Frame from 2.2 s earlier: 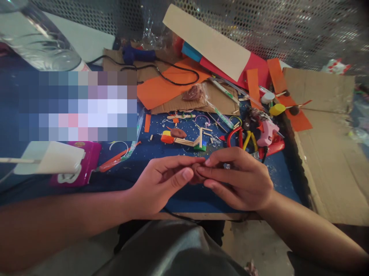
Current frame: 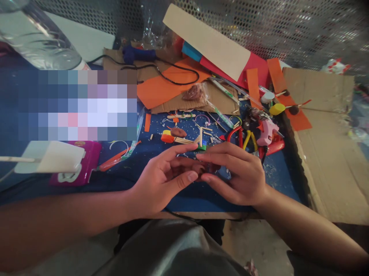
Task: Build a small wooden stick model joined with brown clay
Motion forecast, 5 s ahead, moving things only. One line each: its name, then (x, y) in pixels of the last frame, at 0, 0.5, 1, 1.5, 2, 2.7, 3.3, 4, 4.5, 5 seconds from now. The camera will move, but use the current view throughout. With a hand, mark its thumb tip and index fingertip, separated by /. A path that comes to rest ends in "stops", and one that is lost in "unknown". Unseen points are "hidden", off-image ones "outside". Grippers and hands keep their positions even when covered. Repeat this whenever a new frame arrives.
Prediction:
left hand: (202, 173)/(202, 150) (204, 171)/(205, 170) (205, 170)/(205, 181) (205, 178)/(205, 168) (207, 185)/(199, 158) (205, 184)/(196, 158) (203, 176)/(201, 164) (203, 192)/(194, 160) (205, 177)/(199, 168) (201, 167)/(195, 166)
right hand: (201, 176)/(196, 160) (201, 170)/(194, 162) (203, 174)/(192, 166) (200, 176)/(196, 164) (200, 177)/(197, 160) (200, 184)/(194, 158) (201, 173)/(199, 171) (202, 179)/(197, 161) (202, 176)/(195, 166) (201, 176)/(195, 160)

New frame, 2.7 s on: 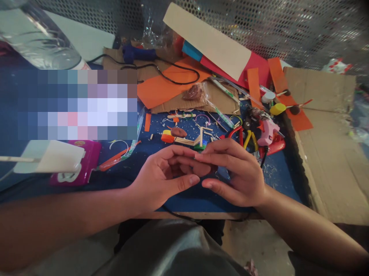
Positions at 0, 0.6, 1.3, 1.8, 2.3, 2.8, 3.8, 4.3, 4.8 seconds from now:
flattened brown clay piece: (201, 169) (199, 166) (202, 170) (202, 174) (201, 172) (200, 164) (202, 167) (217, 151) (212, 132)
left hand: (205, 184)/(196, 158) (204, 176)/(202, 164) (203, 192)/(194, 160) (205, 177)/(199, 168) (201, 167)/(195, 166) (199, 169)/(203, 157) (205, 186)/(198, 159) (202, 189)/(195, 158) (186, 150)/(186, 108)
right hand: (200, 184)/(194, 158) (201, 173)/(200, 172) (202, 179)/(197, 161) (202, 176)/(196, 166) (201, 176)/(195, 160) (200, 175)/(197, 165) (198, 179)/(197, 160) (218, 160)/(215, 142) (213, 133)/(208, 126)

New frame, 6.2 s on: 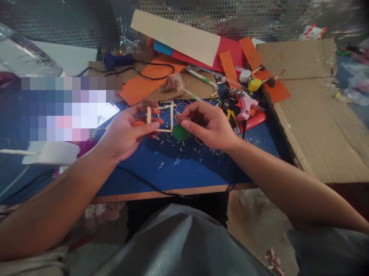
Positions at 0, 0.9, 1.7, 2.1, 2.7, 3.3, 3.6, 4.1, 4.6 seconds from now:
flattened brown clay piece: (179, 119) (169, 124) (169, 128) (167, 136) (172, 117) (175, 118) (174, 117) (173, 127) (171, 135)
wooden stick model with bottle-cap wheels: (161, 125) (154, 122) (146, 135) (151, 132) (155, 121) (160, 140) (159, 140) (158, 135) (161, 136)
left hand: (163, 127)/(155, 110) (159, 122)/(143, 113) (161, 126)/(148, 111) (163, 125)/(149, 117) (163, 124)/(147, 112) (166, 136)/(154, 112) (167, 139)/(156, 120) (166, 138)/(156, 118) (168, 140)/(161, 124)
right hand: (179, 124)/(183, 120) (175, 131)/(166, 123) (175, 137)/(171, 129) (170, 150)/(169, 134) (172, 134)/(171, 113) (175, 134)/(177, 114) (175, 135)/(176, 115) (173, 135)/(175, 124) (173, 140)/(172, 137)

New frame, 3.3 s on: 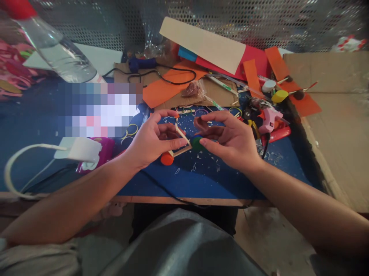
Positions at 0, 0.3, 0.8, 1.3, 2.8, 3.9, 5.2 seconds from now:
flattened brown clay piece: (200, 124) (200, 124) (198, 134) (193, 141) (194, 144) stops
left hand: (188, 142)/(176, 116) (189, 145)/(178, 124) (188, 144)/(180, 123) (190, 146)/(183, 128) (190, 148)/(188, 134) stops
right hand: (198, 140)/(202, 120) (198, 142)/(202, 121) (197, 142)/(200, 131) (194, 146)/(194, 144) (192, 150)/(193, 151) (189, 151)/(191, 148) (194, 152)/(193, 146)

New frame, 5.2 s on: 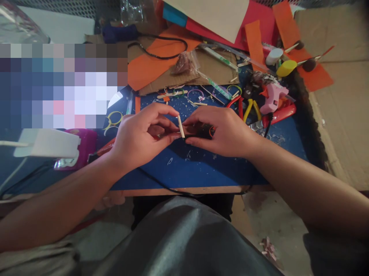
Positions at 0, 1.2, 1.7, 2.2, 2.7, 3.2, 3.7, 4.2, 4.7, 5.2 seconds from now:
right hand: (186, 140)/(185, 134) (184, 132)/(180, 137) (184, 130)/(182, 135) (185, 130)/(183, 133) (187, 137)/(189, 135) (188, 136)/(190, 136) (191, 139)/(188, 135) (202, 127)/(190, 137) (206, 123)/(189, 137) (199, 131)/(189, 137)

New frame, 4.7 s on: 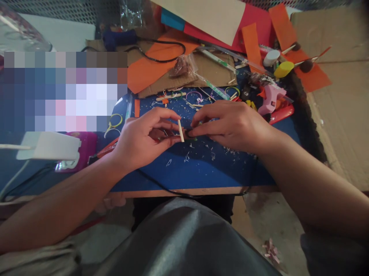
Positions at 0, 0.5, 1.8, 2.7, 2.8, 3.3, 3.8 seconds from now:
flattened brown clay piece: (187, 133) (187, 134) (187, 132) (187, 133) (192, 129) (195, 120) (194, 124)
wooden stick model with bottle-cap wheels: (177, 134) (177, 134) (177, 134) (177, 133) (176, 133) (172, 128) (163, 131)
left hand: (183, 138)/(179, 121) (182, 138)/(178, 121) (181, 137)/(179, 121) (185, 141)/(176, 120) (186, 140)/(176, 119) (175, 130)/(172, 110) (176, 140)/(178, 109)
right hand: (204, 125)/(188, 138) (197, 132)/(187, 138) (185, 136)/(183, 136) (184, 138)/(183, 134) (187, 131)/(186, 128) (188, 129)/(183, 108) (190, 135)/(194, 123)

